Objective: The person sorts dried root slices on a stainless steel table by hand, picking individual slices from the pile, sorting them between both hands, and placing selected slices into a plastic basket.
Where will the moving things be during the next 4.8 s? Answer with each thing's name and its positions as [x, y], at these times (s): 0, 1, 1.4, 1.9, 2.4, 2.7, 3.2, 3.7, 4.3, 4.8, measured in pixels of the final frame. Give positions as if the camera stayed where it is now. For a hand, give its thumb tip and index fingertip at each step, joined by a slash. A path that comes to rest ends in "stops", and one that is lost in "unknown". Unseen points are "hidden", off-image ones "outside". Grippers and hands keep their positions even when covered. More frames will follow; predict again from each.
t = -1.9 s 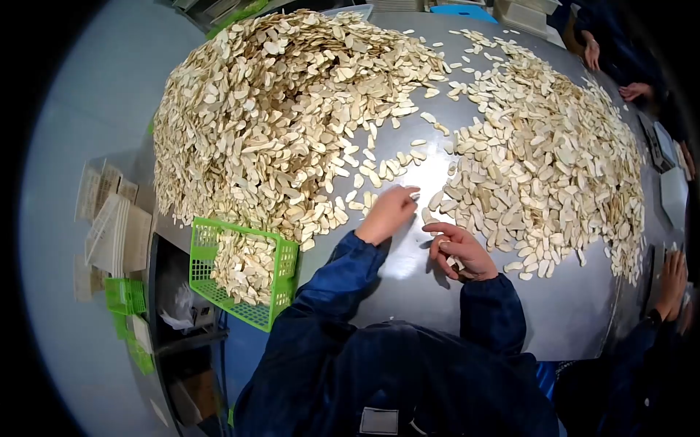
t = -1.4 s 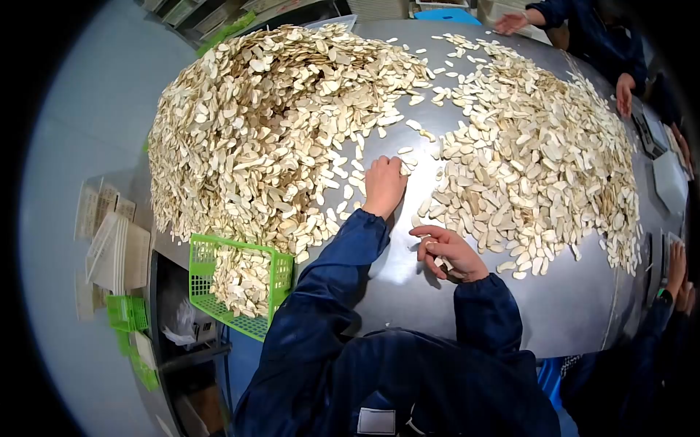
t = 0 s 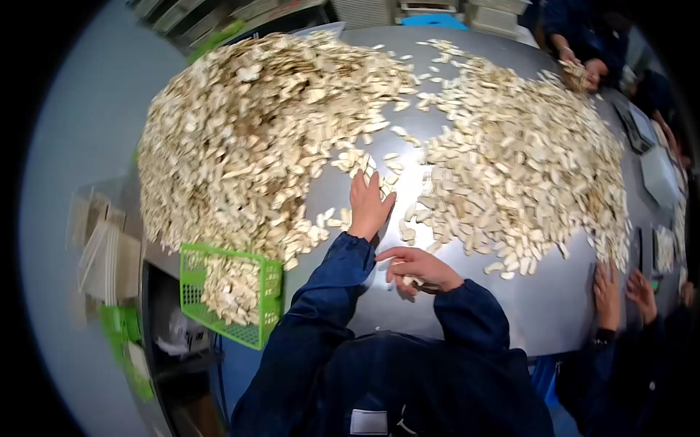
handful of dried root slices: [412, 281] [418, 267] [417, 256] [366, 278] [353, 238] [351, 237] [376, 250] [381, 264] [357, 269] [340, 279]
left hand: [393, 196]/[375, 173] [358, 241]/[363, 228] [372, 245]/[397, 243] [366, 257]/[377, 254] [346, 219]/[350, 221] [348, 220]/[350, 216] [372, 230]/[379, 231] [385, 248]/[391, 255] [363, 253]/[363, 258] [340, 256]/[342, 261]
right hand: [395, 268]/[381, 263] [405, 253]/[394, 246] [417, 230]/[410, 225] [370, 266]/[371, 260] [414, 224]/[413, 211] [498, 189]/[498, 175] [236, 221]/[224, 213] [293, 197]/[267, 189] [337, 203]/[334, 198] [326, 221]/[333, 220]

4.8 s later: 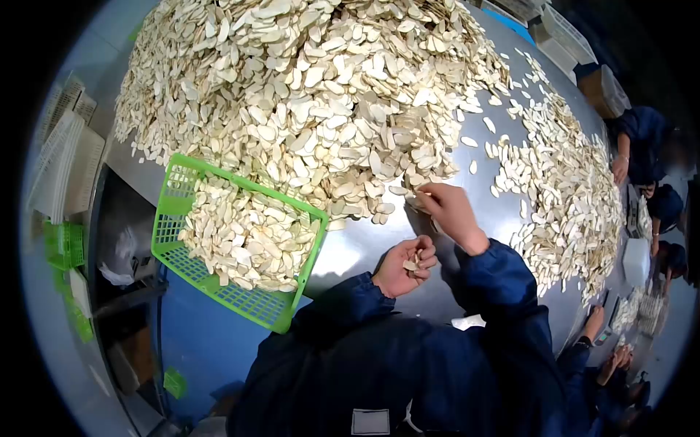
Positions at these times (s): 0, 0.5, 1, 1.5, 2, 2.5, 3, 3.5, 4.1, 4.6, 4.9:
handful of dried root slices: [412, 263] [419, 280] [424, 282] [419, 276] [416, 270] [418, 280] [417, 284] [397, 297] [398, 294] [402, 293] [407, 293]
left hand: [417, 237]/[424, 245] [429, 257]/[441, 263] [441, 266]/[441, 276] [434, 258]/[436, 266] [424, 247]/[438, 253] [433, 262]/[438, 271] [435, 268]/[447, 269] [413, 275]/[430, 276] [415, 279]/[423, 285] [420, 279]/[427, 289] [425, 279]/[431, 288]
right hand: [421, 193]/[422, 193] [347, 223]/[334, 210] [409, 214]/[408, 204] [396, 180]/[405, 179] [442, 195]/[436, 183] [349, 227]/[329, 210] [456, 209]/[452, 202] [374, 220]/[379, 216] [401, 209]/[409, 207] [477, 207]/[477, 196] [434, 240]/[434, 231]

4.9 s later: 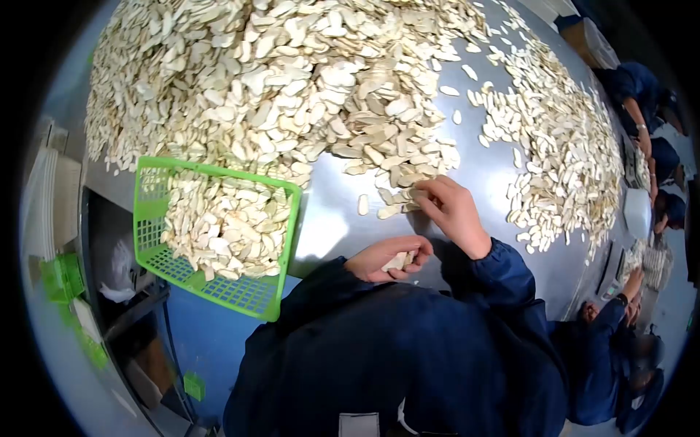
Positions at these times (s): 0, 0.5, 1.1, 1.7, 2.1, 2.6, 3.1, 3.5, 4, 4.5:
handful of dried root slices: [399, 260] [400, 258] [400, 258] [393, 263] [383, 276] [415, 264] [412, 282] [414, 265] [416, 269] [412, 272]
left hand: [418, 243]/[425, 253] [418, 239]/[431, 246] [417, 239]/[430, 246] [407, 254]/[414, 258] [399, 259]/[404, 268] [434, 251]/[438, 263] [437, 273]/[434, 288] [430, 244]/[440, 263] [435, 257]/[439, 266] [438, 261]/[437, 268]
right hand: [422, 199]/[421, 189] [358, 166]/[357, 161] [355, 181]/[358, 174] [434, 190]/[434, 183] [461, 207]/[458, 195] [439, 197]/[439, 189] [380, 214]/[387, 209] [412, 219]/[419, 218] [474, 180]/[473, 177] [491, 187]/[490, 182]

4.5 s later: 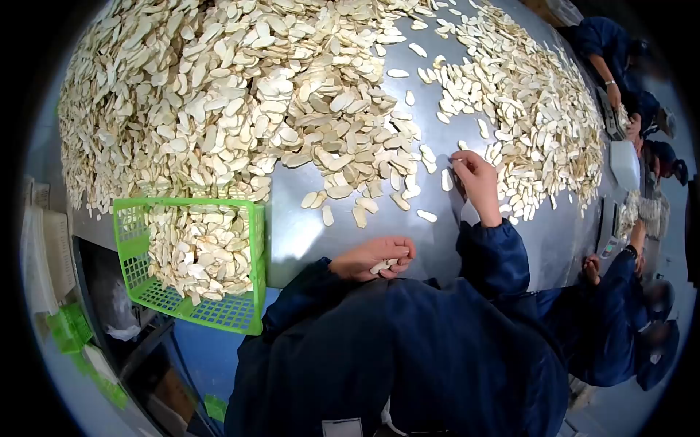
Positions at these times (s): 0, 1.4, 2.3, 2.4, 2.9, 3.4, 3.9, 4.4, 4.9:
right hand: [457, 164]/[455, 159] [446, 166]/[446, 153] [392, 168]/[389, 159] [419, 160]/[412, 153] [371, 160]/[374, 155] [399, 199]/[396, 190] [419, 189]/[424, 175] [403, 208]/[401, 205] [378, 188]/[379, 182]

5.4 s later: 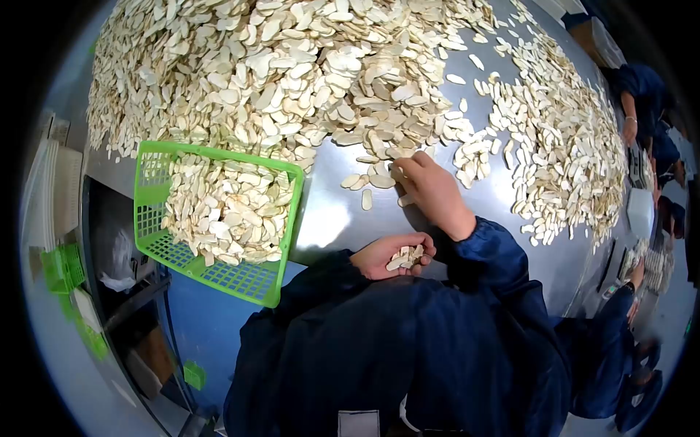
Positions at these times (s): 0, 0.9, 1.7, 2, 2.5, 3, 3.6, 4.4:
right hand: [405, 179]/[401, 167] [396, 178]/[401, 175] [405, 181]/[409, 174] [398, 163]/[401, 153] [372, 165]/[375, 162] [405, 185]/[405, 177] [399, 176]/[398, 177] [430, 206]/[434, 209]

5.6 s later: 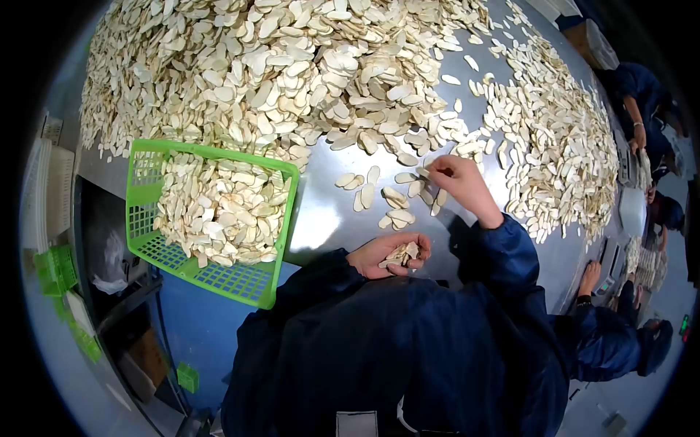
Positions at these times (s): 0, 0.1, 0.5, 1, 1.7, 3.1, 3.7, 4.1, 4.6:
handful of dried root slices: [400, 256] [401, 256] [400, 256] [401, 259] [401, 260] [401, 259] [397, 276] [402, 271] [417, 249]
small cluster of pale root slices: [397, 210] [397, 210] [397, 210] [397, 210] [397, 210] [397, 210] [402, 200] [499, 172] hidden
left hand: [417, 236]/[423, 249] [418, 238]/[424, 250] [416, 236]/[423, 249] [417, 237]/[425, 253] [415, 238]/[423, 253] [418, 234]/[433, 249] [423, 267]/[429, 280] [422, 256]/[428, 268] [435, 230]/[431, 241]
right hand: [433, 176]/[431, 175] [441, 184]/[440, 183] [407, 181]/[413, 175] [404, 155]/[410, 152] [395, 144]/[403, 142] [403, 177]/[391, 173] [369, 216]/[362, 201] [490, 188]/[490, 173] [441, 138]/[448, 135]

